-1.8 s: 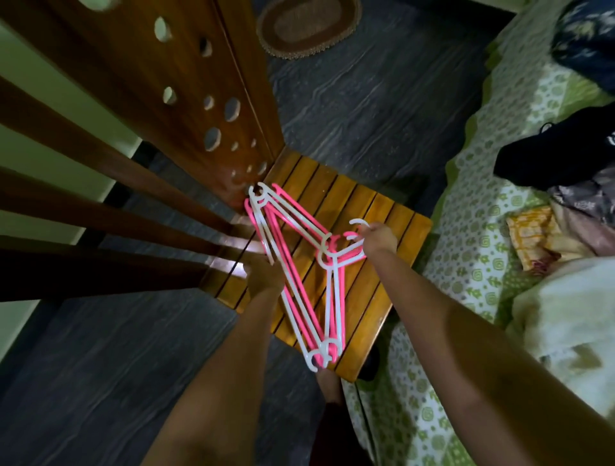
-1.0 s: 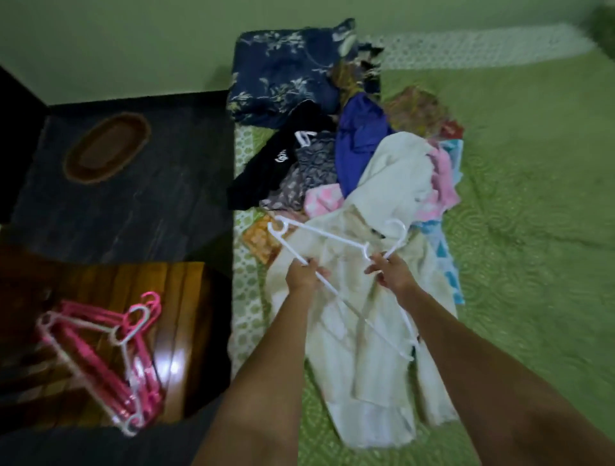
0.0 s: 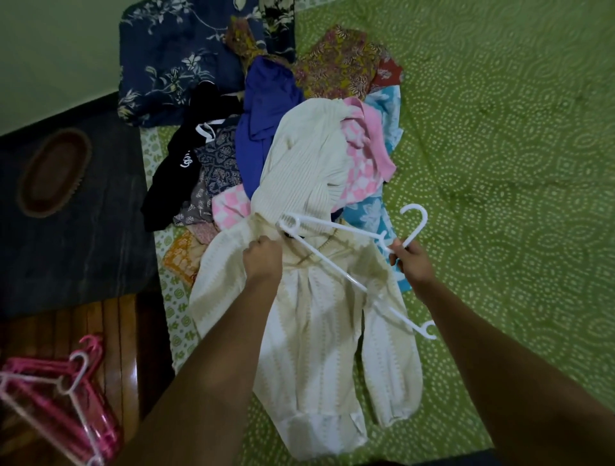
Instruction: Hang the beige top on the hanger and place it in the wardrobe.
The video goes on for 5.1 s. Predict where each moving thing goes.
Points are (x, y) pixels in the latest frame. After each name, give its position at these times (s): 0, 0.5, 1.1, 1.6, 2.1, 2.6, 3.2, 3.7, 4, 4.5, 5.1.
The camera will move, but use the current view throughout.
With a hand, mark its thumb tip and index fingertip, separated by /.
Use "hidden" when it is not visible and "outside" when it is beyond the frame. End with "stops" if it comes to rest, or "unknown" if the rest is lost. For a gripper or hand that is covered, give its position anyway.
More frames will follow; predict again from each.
white plastic hanger: (370, 266) (331, 271) outside hidden hidden hidden hidden hidden hidden hidden hidden
beige V-neck top: (312, 331) (314, 338) (285, 463) outside outside outside outside outside outside outside hidden
left hand: (266, 254)/(268, 252) (283, 287)/(274, 239) outside/(243, 465) unknown
right hand: (396, 242)/(393, 255) (338, 240)/(340, 255) outside/(582, 461) unknown

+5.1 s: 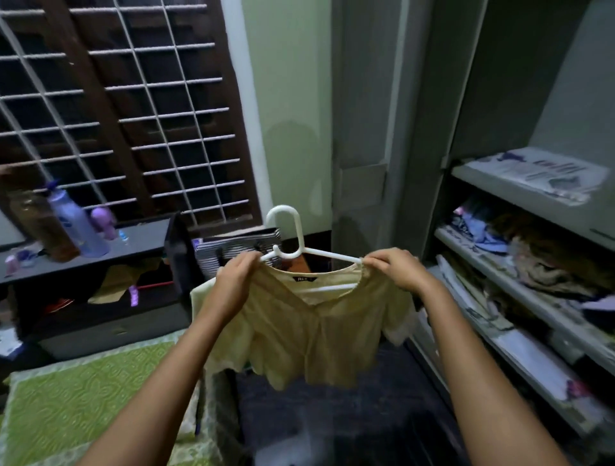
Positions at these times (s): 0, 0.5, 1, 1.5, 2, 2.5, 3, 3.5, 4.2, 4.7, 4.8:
white plastic hanger: (298, 269) (382, 192) (432, 171) (457, 175) (474, 163) (484, 165) (499, 156) (498, 166) (594, 130) outside outside
beige V-neck top: (307, 325) (371, 248) (390, 223) (398, 239) (402, 224) (422, 217) (425, 219) (421, 214) (428, 188) outside outside
left hand: (254, 265)/(263, 257) (348, 177)/(356, 174) (396, 154)/(403, 152) (444, 148)/(444, 153) (455, 131)/(461, 128) (457, 136)/(461, 133) (478, 138)/(476, 135) (475, 140)/(482, 133) (496, 95)/(507, 94) outside outside
right hand: (366, 259)/(360, 262) (443, 217)/(437, 214) (497, 180)/(503, 176) (531, 180)/(540, 179) (582, 185)/(590, 178) outside (553, 170)/(605, 197) (589, 164)/(584, 174) outside unknown

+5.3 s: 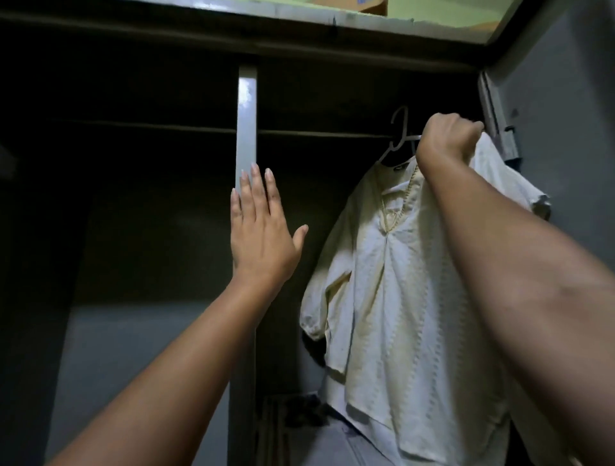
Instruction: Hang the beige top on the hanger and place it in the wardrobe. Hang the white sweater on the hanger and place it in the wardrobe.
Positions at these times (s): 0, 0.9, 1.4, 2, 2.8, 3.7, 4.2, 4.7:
white plastic hanger: (408, 165) (406, 183) (406, 183) (406, 183) hidden hidden hidden hidden
beige V-neck top: (408, 307) (427, 296) (427, 296) (427, 296) hidden hidden hidden hidden
left hand: (305, 219)/(264, 167) (313, 299)/(279, 241) outside/(288, 437) unknown
right hand: (447, 145)/(440, 143) (404, 375)/(416, 361) outside unknown

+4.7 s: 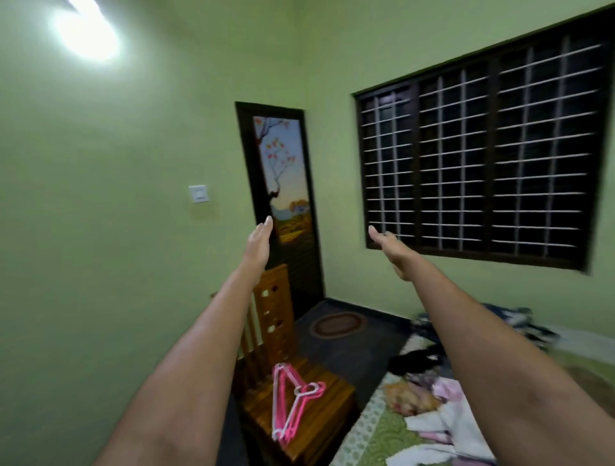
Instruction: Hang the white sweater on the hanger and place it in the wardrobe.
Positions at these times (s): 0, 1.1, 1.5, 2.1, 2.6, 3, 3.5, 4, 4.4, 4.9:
white ribbed sweater: (461, 428) (461, 428) (461, 428) (508, 431) (475, 435) (458, 420) (443, 382) (430, 396) (442, 437) outside
left hand: (274, 218)/(270, 223) (444, 270)/(438, 275) (466, 361)/(457, 357) (485, 399)/(484, 390) (453, 392)/(455, 387) (476, 346)/(470, 352) (453, 307)/(452, 316) (391, 319)/(393, 308) (381, 349)/(394, 346) (364, 389)/(386, 394)
right hand: (371, 225)/(391, 232) (524, 313)/(525, 324) (524, 393)/(528, 399) (512, 394)/(525, 408) (484, 376)/(494, 377) (471, 365)/(461, 350) (449, 338)/(461, 337) (464, 345)/(462, 341) (483, 376)/(457, 364) (468, 420)/(437, 402)

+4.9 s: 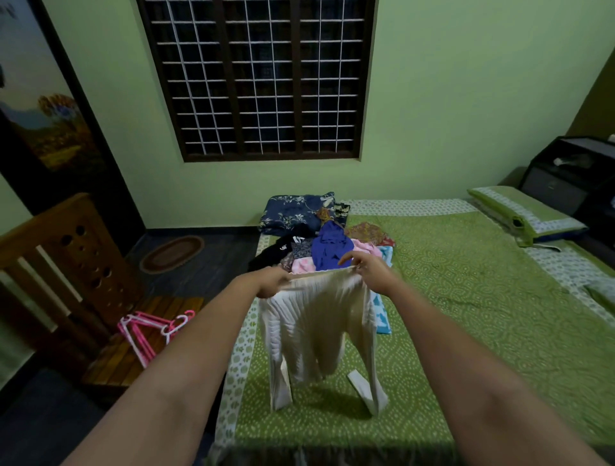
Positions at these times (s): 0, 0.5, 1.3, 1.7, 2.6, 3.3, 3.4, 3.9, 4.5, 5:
white ribbed sweater: (315, 325) (318, 344) (326, 333) (326, 333) (326, 333) (326, 333) (326, 333) (326, 333) (327, 345) (328, 345)
white plastic hanger: (152, 334) (152, 334) (152, 334) (152, 334) (151, 338) (178, 320) (208, 310) (344, 293) (352, 292) (351, 287)
left hand: (275, 286)/(293, 282) (282, 325)/(297, 282) (292, 222)/(297, 202) (254, 259)/(244, 246) (138, 348)/(135, 354) (171, 331)/(167, 327) (196, 323)/(193, 319) (315, 298)/(319, 289) (313, 286)/(308, 286) (312, 291)/(305, 284)
right hand: (364, 269)/(342, 267) (362, 317)/(360, 318) (366, 223)/(365, 217) (318, 248)/(322, 250) (163, 338)/(169, 342) (191, 306)/(190, 311) (219, 294)/(216, 301) (358, 287)/(354, 288) (365, 288)/(362, 289) (358, 276)/(359, 280)

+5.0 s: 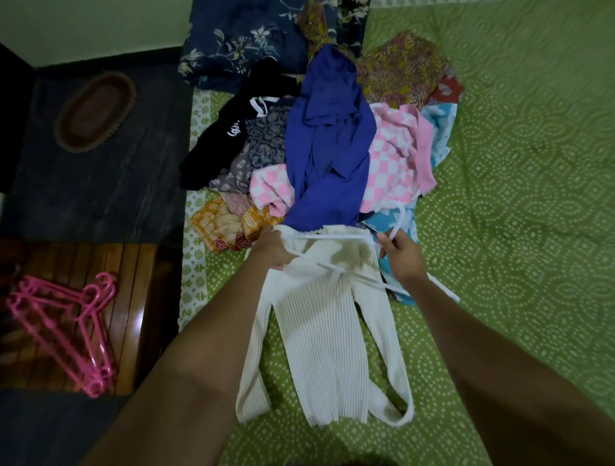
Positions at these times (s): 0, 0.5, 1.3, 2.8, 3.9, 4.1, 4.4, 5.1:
white ribbed sweater: (322, 322) (327, 343) (332, 327) hidden hidden hidden hidden hidden
white plastic hanger: (363, 258) (349, 269) (424, 265) hidden hidden hidden hidden hidden
left hand: (288, 259)/(276, 234) (334, 269)/(332, 249) (359, 257)/(327, 271) unknown
right hand: (380, 234)/(382, 248) (332, 240)/(340, 251) (358, 278)/(391, 252) unknown

